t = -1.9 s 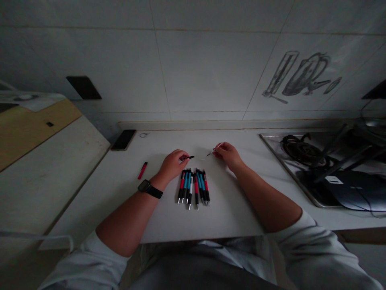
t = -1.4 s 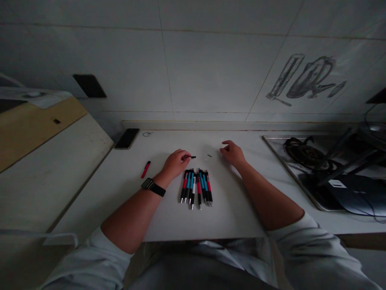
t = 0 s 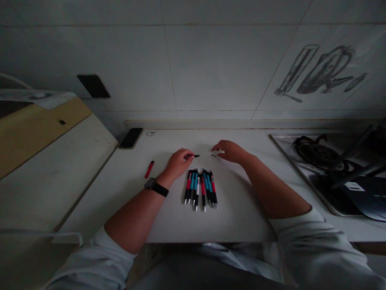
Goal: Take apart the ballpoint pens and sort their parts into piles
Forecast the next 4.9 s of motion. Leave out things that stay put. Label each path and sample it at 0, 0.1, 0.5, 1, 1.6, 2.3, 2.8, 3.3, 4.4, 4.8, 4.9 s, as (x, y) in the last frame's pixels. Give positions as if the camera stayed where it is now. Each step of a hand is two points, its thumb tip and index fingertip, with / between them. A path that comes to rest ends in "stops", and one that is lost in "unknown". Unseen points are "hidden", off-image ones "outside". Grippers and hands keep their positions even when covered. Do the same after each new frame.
white ink refill: hidden hidden hidden hidden hidden (219, 149) (219, 149) (219, 149) (211, 146) stops
small metal spring: (213, 155) (213, 155) (208, 151) (201, 146) stops
small white plastic pen part: hidden hidden hidden hidden (204, 146) (229, 135) (229, 143) hidden hidden hidden (226, 143)
right hand: (219, 154)/(212, 151) (218, 156)/(212, 154) (216, 156)/(211, 155) (203, 147)/(201, 144) (206, 148)/(205, 146) (230, 137)/(228, 136) (229, 143)/(228, 142) (228, 143)/(225, 140) (216, 152)/(211, 151) (212, 155)/(209, 151) (207, 159)/(204, 155)

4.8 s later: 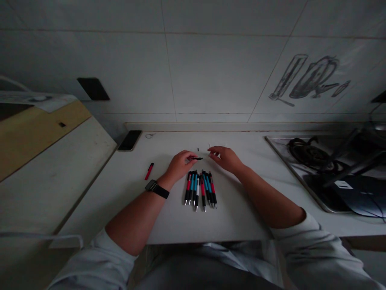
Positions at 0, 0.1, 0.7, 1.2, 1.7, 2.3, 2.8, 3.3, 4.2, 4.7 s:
black pen grip section: (198, 159) (200, 160) (201, 160) (199, 161) (198, 161) (202, 157) (201, 160) (200, 162) (201, 163) (175, 146)
silver pen tip: hidden hidden hidden hidden hidden (191, 152) hidden hidden (158, 147) (158, 147)
left hand: (196, 161)/(197, 158) (197, 162)/(198, 159) (195, 157)/(191, 165) (195, 157)/(191, 165) (194, 157)/(190, 164) (191, 152)/(189, 157) (153, 142)/(156, 143) (157, 147)/(159, 145) (199, 169)/(205, 161) (173, 150)/(175, 144)
right hand: (211, 156)/(208, 153) (207, 161)/(204, 157) (204, 159)/(204, 166) (201, 162)/(200, 159) (201, 163)/(201, 164) (203, 160)/(204, 157) (203, 163)/(202, 160) (203, 165)/(200, 162) (202, 162)/(201, 156) (204, 162)/(201, 155)

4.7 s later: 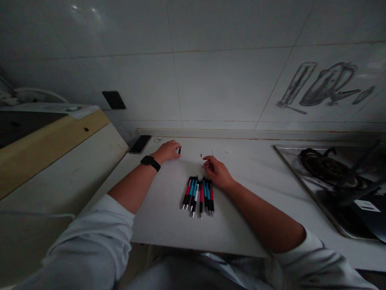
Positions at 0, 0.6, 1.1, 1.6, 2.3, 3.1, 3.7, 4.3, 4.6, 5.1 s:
red pen barrel: (212, 194) (212, 194) (212, 194) (216, 193) (214, 172) (199, 163) stops
black pen grip section with silver tip: (213, 206) (213, 206) (213, 206) (215, 207) (208, 166) stops
left hand: (178, 155)/(181, 149) (177, 153)/(182, 148) (190, 167)/(196, 166) (192, 168)/(197, 167) (197, 170)/(200, 162) (191, 162)/(193, 163) (193, 165)/(195, 167) (192, 163)/(193, 162) stops
right hand: (206, 168)/(203, 161) (211, 164)/(208, 159) (212, 183)/(210, 177) (217, 181)/(217, 180) (212, 168)/(210, 163) (212, 163)/(210, 165) (211, 163)/(208, 166) stops

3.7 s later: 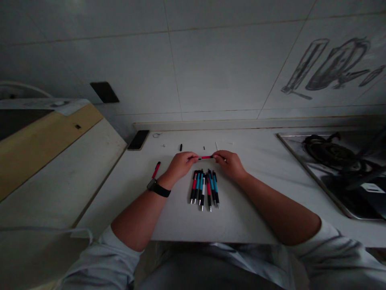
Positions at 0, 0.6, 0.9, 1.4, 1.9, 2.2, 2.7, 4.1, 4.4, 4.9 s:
red pen barrel: (203, 158) (202, 156) (201, 156) (201, 156) (201, 156) (202, 157) (198, 154) (162, 170) (157, 172) (156, 173)
left hand: (196, 158)/(199, 160) (195, 156)/(196, 156) (196, 157)/(196, 156) (196, 157)/(196, 156) (196, 157)/(197, 157) (197, 158)/(198, 158) (193, 155)/(195, 154) (165, 161)/(168, 160) (163, 163)/(166, 163) (161, 165)/(162, 164)

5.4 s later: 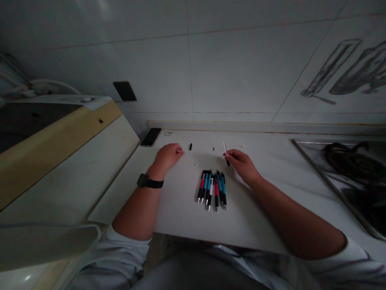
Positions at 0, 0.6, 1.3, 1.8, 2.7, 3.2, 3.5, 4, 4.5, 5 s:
black pen grip section with silver tip: (228, 161) (212, 160) (208, 160) (208, 160) (205, 157) (205, 157) (206, 158) (205, 156) (199, 150) (198, 149)
white ink refill: (226, 151) (226, 155) (228, 156) (238, 149) (228, 151) hidden hidden hidden hidden hidden
small metal spring: hidden hidden (223, 164) (224, 160) (224, 160) (223, 156) (217, 149) (214, 150) stops
left hand: (183, 154)/(182, 153) (210, 164)/(210, 162) (206, 163)/(207, 161) (206, 163)/(206, 161) (203, 160)/(204, 159) (203, 160)/(204, 158) (204, 161)/(204, 159) (202, 158)/(203, 157) (197, 154)/(198, 152) (196, 153)/(196, 151)
right hand: (225, 155)/(225, 157) (225, 154)/(226, 156) (228, 158)/(227, 158) (236, 150)/(235, 148) (231, 152)/(229, 150) (226, 157)/(222, 157) (221, 151)/(218, 152) (216, 151)/(215, 147) stops

